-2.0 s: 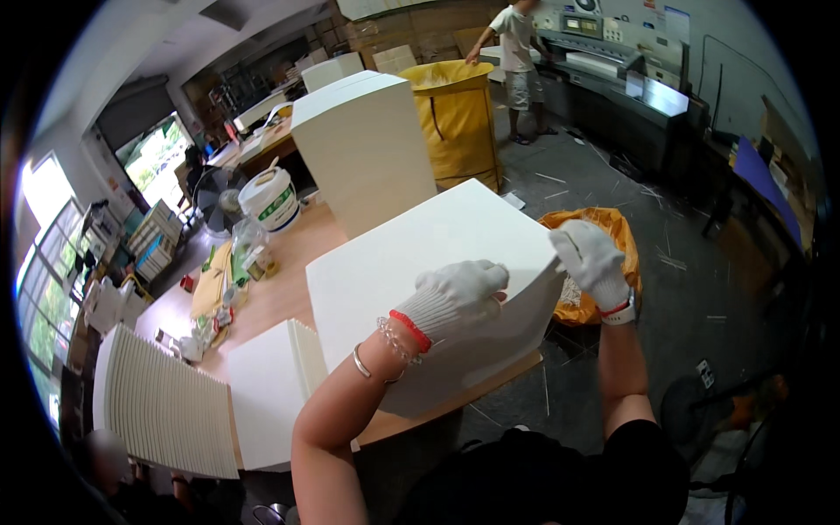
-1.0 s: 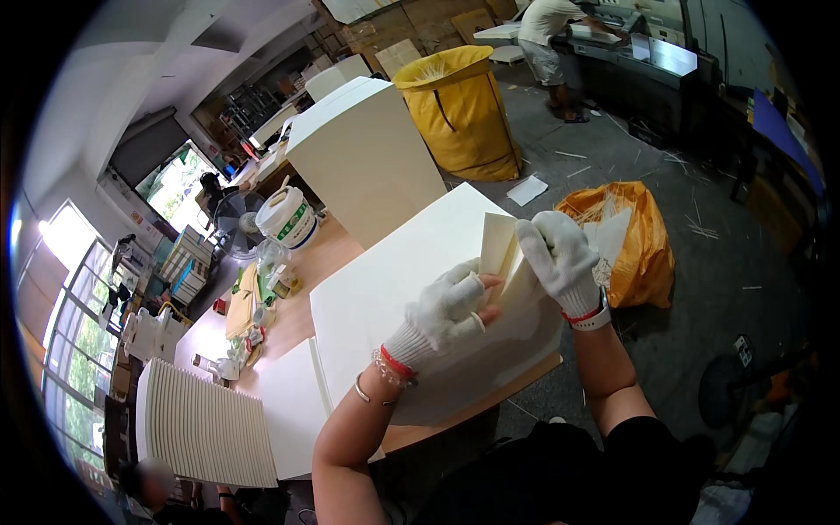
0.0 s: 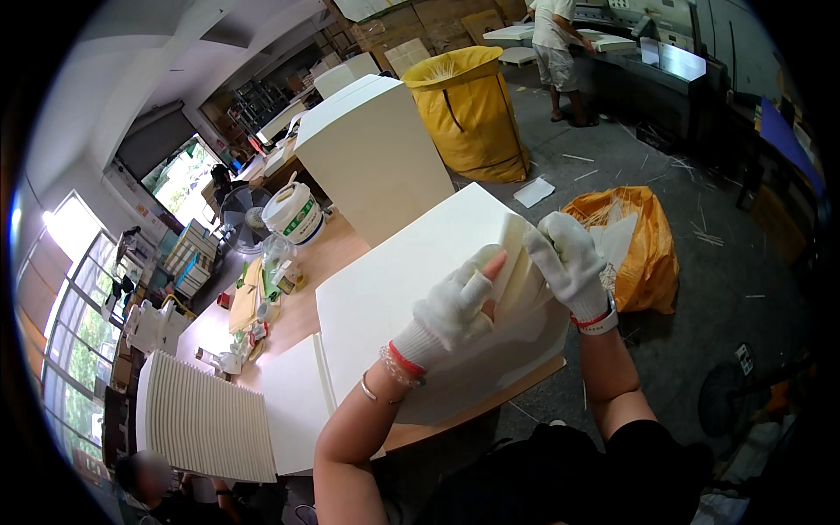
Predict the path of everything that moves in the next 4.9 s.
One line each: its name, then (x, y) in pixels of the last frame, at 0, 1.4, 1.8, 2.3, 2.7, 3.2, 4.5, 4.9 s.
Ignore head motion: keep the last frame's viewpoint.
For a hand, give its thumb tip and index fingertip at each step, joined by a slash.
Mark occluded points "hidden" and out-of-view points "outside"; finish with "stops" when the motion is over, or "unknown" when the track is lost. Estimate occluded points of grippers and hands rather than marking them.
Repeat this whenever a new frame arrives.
batch of white paper sheets: (421, 273) (420, 271) (420, 272) (420, 272) (421, 272) (417, 271) (179, 320) (286, 370)
left hand: (489, 305)/(508, 273) (496, 310)/(511, 277) (493, 312)/(507, 282) (489, 309)/(509, 284) (495, 310)/(505, 284) (495, 309)/(500, 276) (201, 370)/(169, 358) (309, 392)/(284, 373)
right hand: (532, 241)/(532, 231) (535, 244)/(531, 225) (534, 243)/(533, 229) (534, 240)/(535, 234) (536, 244)/(531, 228) (537, 258)/(538, 239) (318, 425)/(304, 389) (345, 416)/(340, 400)

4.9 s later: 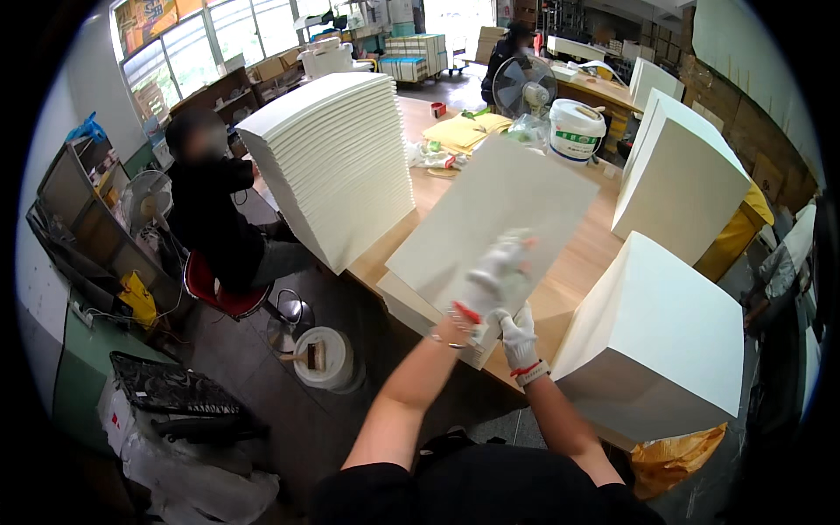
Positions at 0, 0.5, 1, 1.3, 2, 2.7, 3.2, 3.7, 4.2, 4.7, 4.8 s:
batch of white paper sheets: (493, 226) (477, 269) (473, 268) (474, 270) (463, 250) stops
batch of white paper sheets: (676, 315) (676, 315) (676, 315) (676, 315) (676, 315) (690, 318) stops
left hand: (519, 271)/(530, 238) (386, 296)/(395, 286) (384, 292)/(390, 285) (382, 294)/(388, 285) (602, 318)/(627, 300) (699, 388)/(704, 379) (700, 394)/(715, 375) (696, 389)/(714, 378) stops
right hand: (498, 312)/(506, 297) (479, 356)/(493, 339) (477, 354)/(490, 339) (477, 355)/(490, 341) (730, 411)/(734, 408) (738, 379)/(744, 376) (746, 378)/(740, 390) (748, 381)/(743, 389) (746, 384)/(748, 380) stops

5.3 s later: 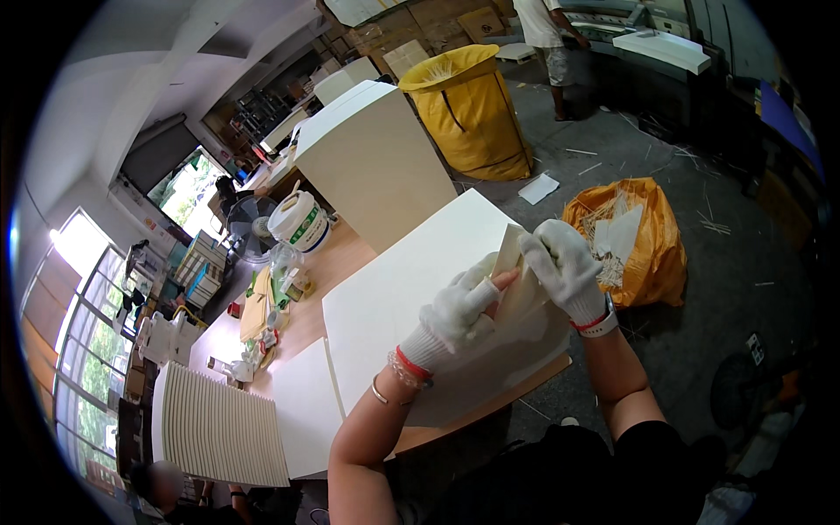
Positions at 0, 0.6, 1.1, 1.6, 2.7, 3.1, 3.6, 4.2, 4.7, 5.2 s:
batch of white paper sheets: (424, 277) (425, 276) (424, 276) (424, 277) (417, 290) (266, 252) (186, 330) (321, 395) (320, 406) (320, 407)
left hand: (496, 315)/(507, 286) (495, 311)/(512, 274) (499, 317)/(510, 282) (499, 317)/(506, 284) (488, 301)/(490, 273) (240, 309)/(202, 282) (192, 365)/(165, 355) (301, 440)/(291, 432) (312, 472)/(305, 461) (311, 471)/(309, 464)
right hand: (527, 248)/(530, 244) (531, 258)/(525, 234) (531, 254)/(527, 234) (532, 253)/(526, 233) (501, 318)/(501, 303) (379, 427)/(373, 411) (334, 427)/(315, 389) (352, 422)/(355, 415) (370, 454)/(360, 435) (368, 456)/(363, 440)

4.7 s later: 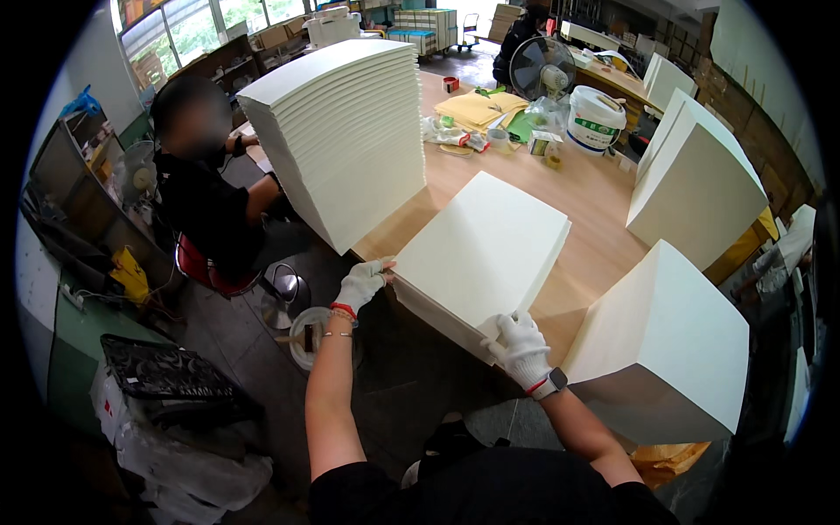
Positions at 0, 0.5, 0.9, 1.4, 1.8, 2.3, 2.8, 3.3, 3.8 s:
left hand: (386, 276)/(392, 260) (384, 273)/(389, 265) (392, 262)/(388, 241) (689, 391)/(710, 381) (707, 400)/(709, 395) (702, 403)/(714, 384) (703, 400)/(723, 389) stops
right hand: (485, 344)/(501, 322) (484, 345)/(499, 329) (534, 377)/(540, 355) (720, 426)/(724, 420) (741, 390)/(745, 391) (745, 398)/(747, 395) stops

